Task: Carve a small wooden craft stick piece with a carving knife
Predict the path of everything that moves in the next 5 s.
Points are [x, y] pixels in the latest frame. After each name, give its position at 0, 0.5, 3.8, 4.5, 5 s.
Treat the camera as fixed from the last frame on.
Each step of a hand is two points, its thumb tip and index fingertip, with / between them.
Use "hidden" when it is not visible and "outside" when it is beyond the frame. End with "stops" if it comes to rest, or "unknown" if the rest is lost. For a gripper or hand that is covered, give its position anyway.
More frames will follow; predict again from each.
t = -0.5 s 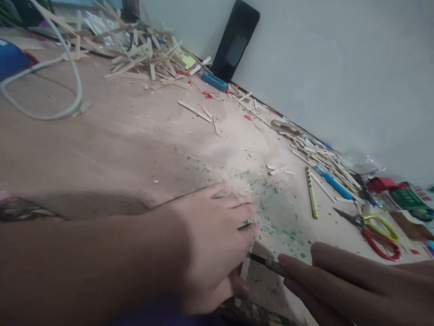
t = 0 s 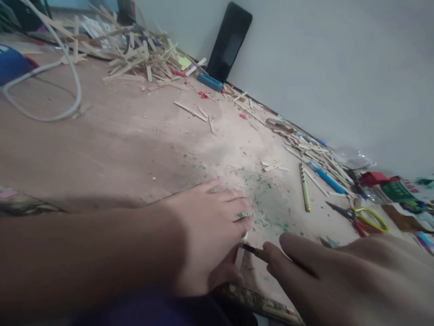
wooden-handled carving knife: hidden [265, 254] hidden hidden [268, 270]
left hand: [244, 274]/[248, 223] [244, 273]/[246, 226] [206, 241]/[222, 264] [204, 275]/[222, 288] [220, 284]/[229, 284]

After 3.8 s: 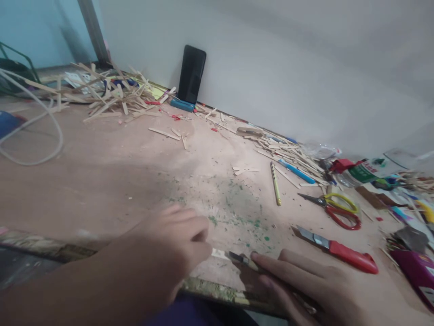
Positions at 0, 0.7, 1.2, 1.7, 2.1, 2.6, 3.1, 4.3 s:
left hand: [183, 250]/[198, 269] [184, 282]/[198, 291] [200, 288]/[204, 285] [205, 297]/[203, 283] [206, 294]/[206, 275] [205, 289]/[210, 272] [207, 286]/[208, 275] [210, 292]/[209, 268]

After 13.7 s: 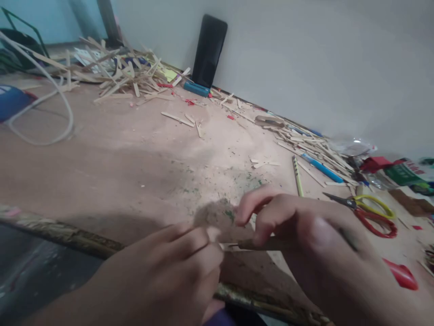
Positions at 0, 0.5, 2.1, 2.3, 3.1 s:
small wooden craft stick: [228, 247] [229, 247] [237, 246] [234, 247] [238, 246]
wooden-handled carving knife: [271, 244] [244, 243] [263, 254] [255, 246] [248, 253]
left hand: [238, 285]/[223, 272] [235, 274]/[212, 276] [238, 276]/[229, 269] [229, 276]/[222, 277] [221, 275]/[210, 297]

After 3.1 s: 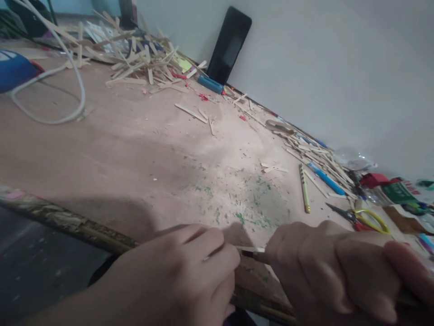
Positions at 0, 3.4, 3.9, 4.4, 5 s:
wooden-handled carving knife: [260, 257] [257, 268] hidden hidden [261, 264]
left hand: [229, 276]/[219, 298] [226, 293]/[217, 292] [211, 283]/[216, 292] [230, 284]/[223, 290] [227, 284]/[218, 295]

